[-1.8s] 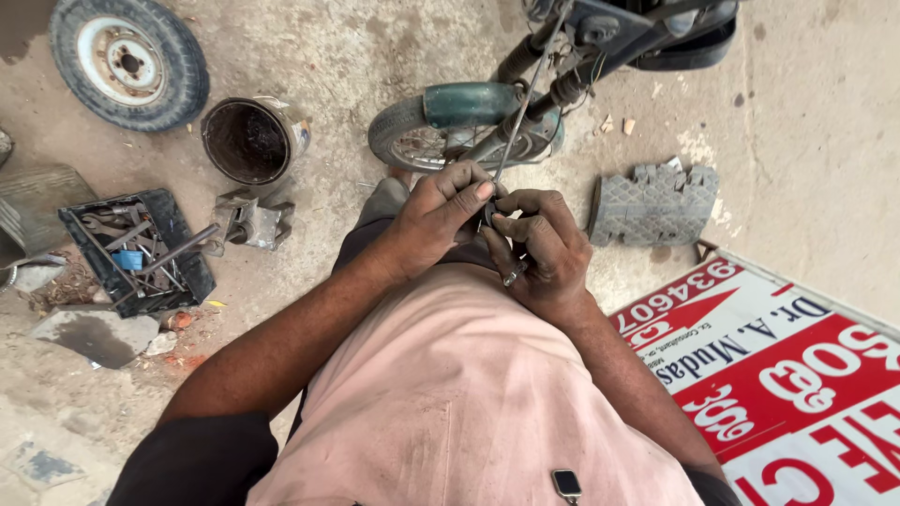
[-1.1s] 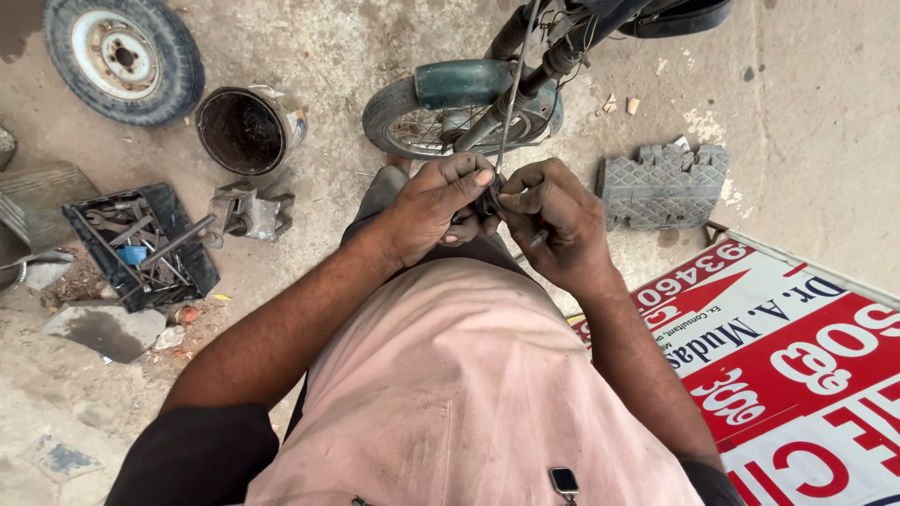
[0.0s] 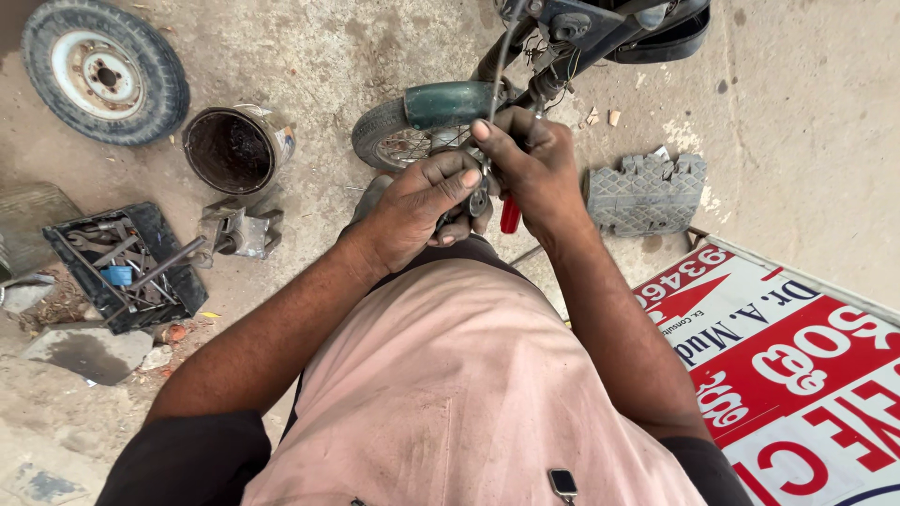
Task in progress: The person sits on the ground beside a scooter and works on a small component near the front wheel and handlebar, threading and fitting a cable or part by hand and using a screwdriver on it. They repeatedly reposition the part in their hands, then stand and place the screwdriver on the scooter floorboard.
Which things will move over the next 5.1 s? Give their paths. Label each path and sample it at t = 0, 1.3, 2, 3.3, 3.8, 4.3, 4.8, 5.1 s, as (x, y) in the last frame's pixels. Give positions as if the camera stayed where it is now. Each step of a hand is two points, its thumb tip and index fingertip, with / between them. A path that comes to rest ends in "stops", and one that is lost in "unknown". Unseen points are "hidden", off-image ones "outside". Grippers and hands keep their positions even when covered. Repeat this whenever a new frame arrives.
red-handled screwdriver: (516, 194) (565, 195) (574, 219) (604, 224) (600, 226) (587, 232) (581, 245) (582, 250)
round black switch housing on a grey cable: (480, 200) (519, 161) (518, 150) (572, 162) (574, 159) (566, 168) (557, 184) (552, 197)
small black switch cover: hidden hidden (571, 182) (600, 178) (592, 169) (579, 174) (576, 188) (570, 199)
left hand: (472, 169)/(489, 191) (524, 148)/(518, 159) (535, 130)/(513, 151) (594, 151)/(549, 161) (594, 136)/(557, 156) (585, 144)/(546, 170) (578, 161)/(540, 179) (578, 174)/(535, 188)
right hand: (480, 127)/(485, 145) (519, 166)/(533, 173) (596, 171)/(575, 168) (610, 181)/(596, 160) (598, 173)/(588, 156) (579, 180)/(581, 163) (576, 190)/(576, 177) (571, 200)/(571, 193)

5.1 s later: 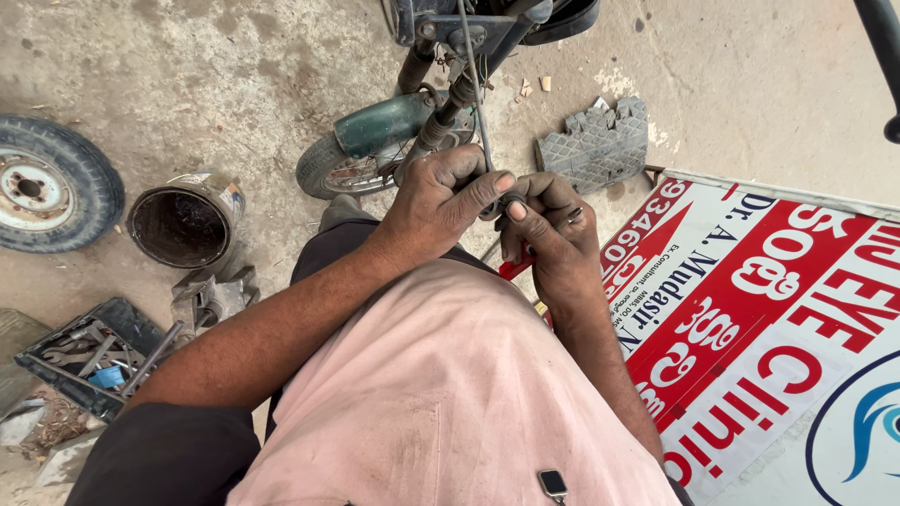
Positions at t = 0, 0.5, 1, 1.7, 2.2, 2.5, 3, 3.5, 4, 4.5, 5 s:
red-handled screwdriver: (536, 249) (534, 249) (561, 244) (540, 232) (536, 236) (534, 241) (544, 246) (529, 241) (541, 243) (533, 245) (545, 251)
round black switch housing on a grey cable: (492, 207) (490, 205) (496, 195) (482, 184) (469, 184) (465, 186) (474, 193) (473, 190) (479, 201) stops
small black switch cover: (510, 202) (507, 203) (514, 196) (494, 172) (480, 173) (475, 177) (483, 182) (484, 182) (492, 192) stops
left hand: (510, 180)/(475, 200) (506, 180)/(472, 199) (508, 172)/(481, 192) (484, 167)/(472, 176) (463, 171)/(452, 186) (449, 175)/(453, 183) (456, 179)/(467, 190) (459, 195)/(471, 188) (473, 204)/(476, 194) (480, 204)/(472, 201) (490, 228)/(477, 207)
right hand: (512, 205)/(511, 195) (511, 206)/(517, 199) (512, 202)/(530, 205) (488, 199)/(514, 201) (482, 199)/(501, 205) (476, 202)/(497, 202) (487, 208)/(506, 208) (493, 208)/(500, 198) (496, 214)/(508, 212) (506, 220)/(507, 208) (499, 226)/(505, 220)

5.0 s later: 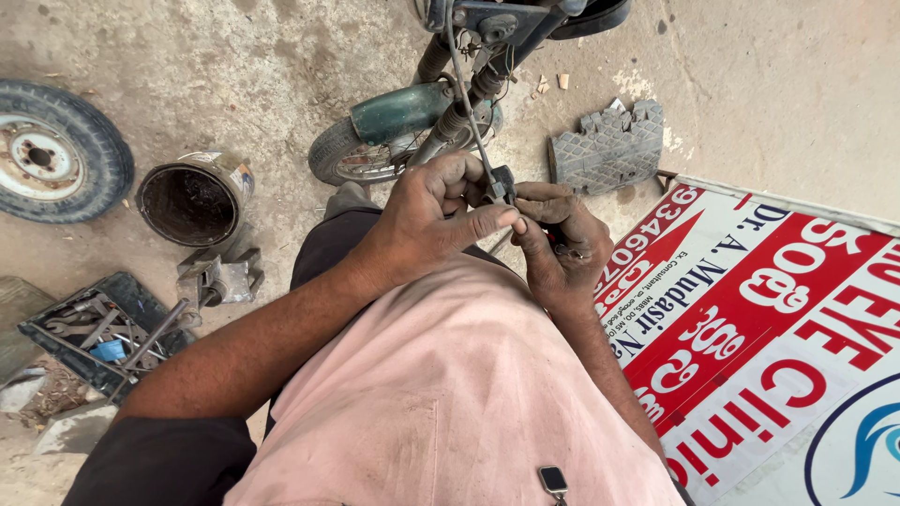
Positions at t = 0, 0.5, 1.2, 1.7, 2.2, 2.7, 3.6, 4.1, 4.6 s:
red-handled screwdriver: (560, 245) (556, 257) (534, 237) (526, 236) (538, 242) (545, 250) (484, 234) (453, 227) (451, 237)
round black switch housing on a grey cable: (496, 190) (486, 206) (473, 195) (466, 198) (477, 194) (476, 211) (449, 175) (408, 180) (397, 199)
small black switch cover: (506, 184) (496, 195) (485, 191) (478, 193) (489, 193) (485, 209) (458, 180) hidden hidden
left hand: (505, 218)/(493, 196) (487, 195)/(482, 210) (459, 189)/(468, 188) (459, 197)/(466, 184) (477, 220)/(482, 197) (479, 232)/(489, 215) (448, 187)/(458, 183) (411, 175)/(428, 175) (406, 175)/(418, 187)
right hand: (515, 216)/(520, 211) (506, 224)/(514, 222) (490, 216)/(498, 199) (492, 217)/(500, 203) (495, 219)/(507, 205) (491, 230)/(502, 219) (468, 213)/(471, 198) (432, 212)/(426, 202) (398, 221)/(407, 220)

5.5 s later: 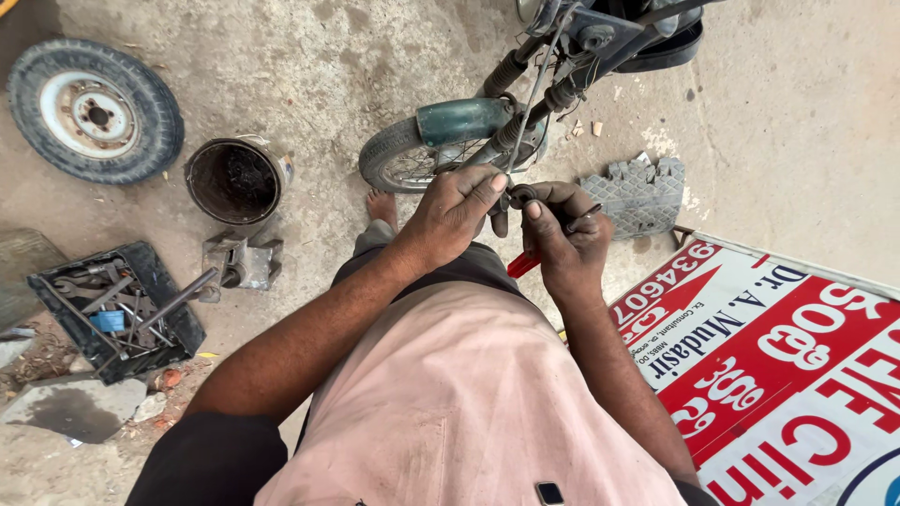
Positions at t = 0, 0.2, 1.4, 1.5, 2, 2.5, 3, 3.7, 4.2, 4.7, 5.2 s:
red-handled screwdriver: (546, 243) (551, 244) (582, 226) (581, 221) (584, 225) (587, 228) (575, 245) (585, 249) (578, 247) (565, 231) (574, 225)
round black switch housing on a grey cable: (501, 194) (507, 189) (517, 189) (527, 180) (554, 169) (577, 182) (559, 188) (555, 189) (551, 178) (531, 178) (541, 180)
small black switch cover: (520, 197) (527, 194) hidden hidden hidden hidden (573, 193) (581, 205) (568, 189) (548, 185) (554, 189)
left hand: (502, 179)/(509, 201) (507, 194)/(510, 206) (515, 210)/(529, 184) (529, 197)/(534, 187) (557, 168)/(552, 185) (584, 209)/(607, 145) (573, 223)/(584, 168) (568, 215)/(581, 165) (557, 200)/(570, 149) (538, 204)/(548, 150) (540, 208)/(556, 148)
right hand: (533, 204)/(529, 197) (539, 200)/(534, 192) (544, 207)/(561, 194) (548, 202)/(565, 190) (563, 189)/(580, 183) (596, 181)/(593, 173) (592, 193)/(577, 188) (602, 185)/(586, 185) (559, 207)/(567, 174) (550, 198)/(571, 184) (548, 205)/(559, 189)

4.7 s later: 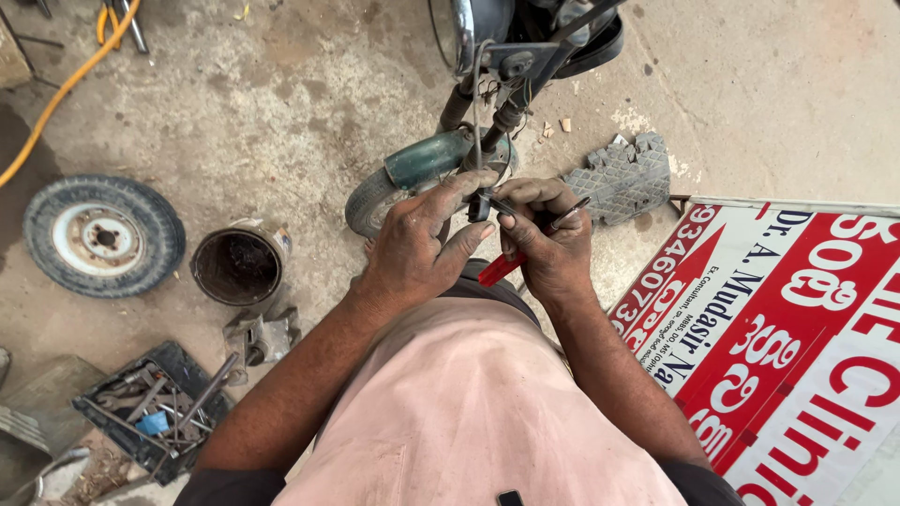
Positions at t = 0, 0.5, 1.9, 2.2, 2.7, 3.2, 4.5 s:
red-handled screwdriver: (527, 245) (534, 238) (549, 201) (552, 203) (553, 202) (559, 207) (569, 228)
round black switch housing on a grey cable: (478, 207) (489, 206) (481, 190) (478, 191) (474, 193) (484, 198) (503, 189)
small black switch cover: (501, 207) (507, 209) (496, 196) (499, 200) (493, 203) (503, 207) (519, 197)
left hand: (491, 228)/(487, 178) (497, 231)/(493, 175) (479, 210)/(468, 179) (478, 206)/(482, 178) (478, 208)/(477, 175) (489, 220)/(484, 186) (509, 205)/(508, 197)
right hand: (505, 219)/(521, 201) (505, 225)/(512, 208) (488, 218)/(499, 175) (494, 218)/(510, 179) (490, 225)/(501, 186) (500, 230)/(507, 189) (525, 200)/(524, 189)

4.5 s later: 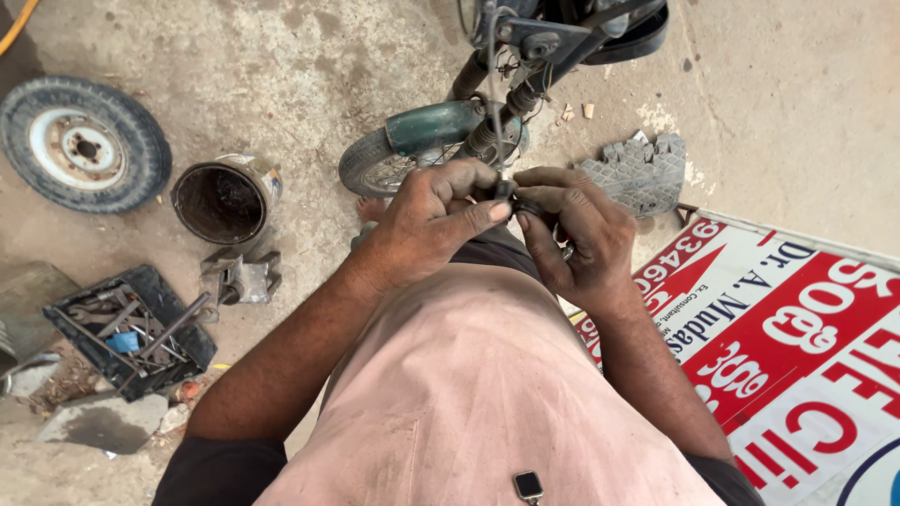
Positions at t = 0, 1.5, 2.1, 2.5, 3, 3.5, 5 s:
red-handled screwdriver: (568, 249) (590, 215) (596, 235) (607, 231) (600, 232) (602, 229) (575, 189)
round black switch housing on a grey cable: (503, 190) (552, 176) (556, 188) (558, 191) (560, 195) (551, 194) (466, 168)
small black switch cover: (519, 202) hidden (580, 180) (578, 184) (575, 184) (566, 191) (489, 180)
left hand: (506, 210)/(508, 198) (547, 179)/(548, 150) (557, 163)/(550, 159) (558, 168)/(548, 161) (567, 172)/(552, 166) (570, 204)/(565, 169) (474, 187)/(461, 128)
right hand: (525, 208)/(526, 195) (549, 186)/(556, 185) (573, 196)/(578, 158) (580, 190)/(572, 165) (570, 187)/(566, 181) (573, 189)/(569, 181) (498, 196)/(500, 164)

